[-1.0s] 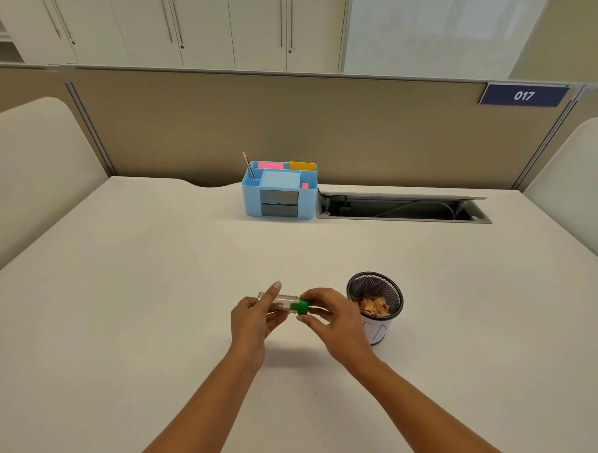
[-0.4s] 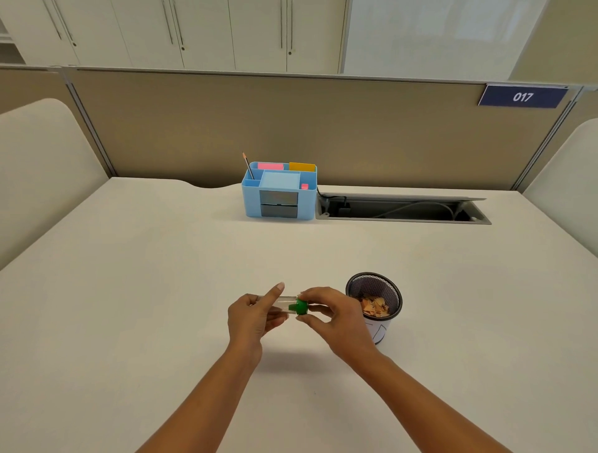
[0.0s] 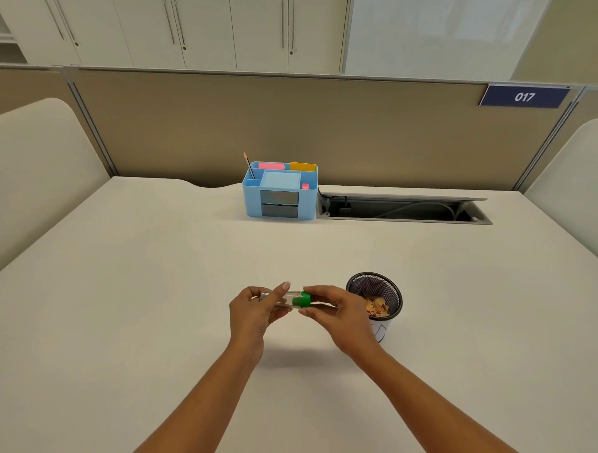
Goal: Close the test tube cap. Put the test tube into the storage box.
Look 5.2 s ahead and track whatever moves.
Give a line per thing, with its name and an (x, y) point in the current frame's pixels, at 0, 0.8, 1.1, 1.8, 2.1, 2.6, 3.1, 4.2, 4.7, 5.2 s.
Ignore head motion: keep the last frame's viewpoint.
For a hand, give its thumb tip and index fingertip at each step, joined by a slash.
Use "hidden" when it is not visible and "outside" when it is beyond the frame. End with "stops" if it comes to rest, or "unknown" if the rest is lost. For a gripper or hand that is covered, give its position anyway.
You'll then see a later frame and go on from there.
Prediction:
clear test tube with green cap: (287, 300) (290, 301) (291, 298) (292, 297) (295, 297) (289, 294) (286, 289) (256, 168) (257, 176) (253, 187)
left hand: (288, 284)/(275, 292) (290, 286)/(285, 298) (288, 283)/(291, 295) (287, 283)/(301, 295) (289, 282)/(304, 296) (284, 283)/(295, 290) (280, 279)/(292, 285) (253, 201)/(238, 182) (267, 205)/(244, 179) (267, 208)/(246, 182)
right hand: (302, 309)/(303, 288) (302, 310)/(301, 287) (301, 299)/(303, 275) (283, 318)/(295, 265) (285, 320)/(298, 271) (278, 309)/(290, 266) (290, 274)/(290, 260) (259, 164)/(257, 156) (255, 173)/(256, 165) (251, 182)/(254, 174)

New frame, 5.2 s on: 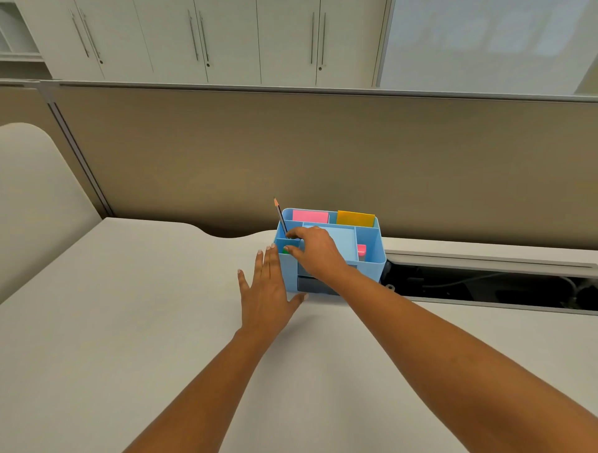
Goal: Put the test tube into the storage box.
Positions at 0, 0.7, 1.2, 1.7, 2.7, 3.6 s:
left hand: (307, 286)/(275, 245) (311, 299)/(280, 257) (352, 415)/(316, 345) outside outside/(568, 434) outside/(586, 380)
right hand: (285, 246)/(288, 231) (293, 273)/(298, 247) (357, 391)/(358, 344) outside outside outside

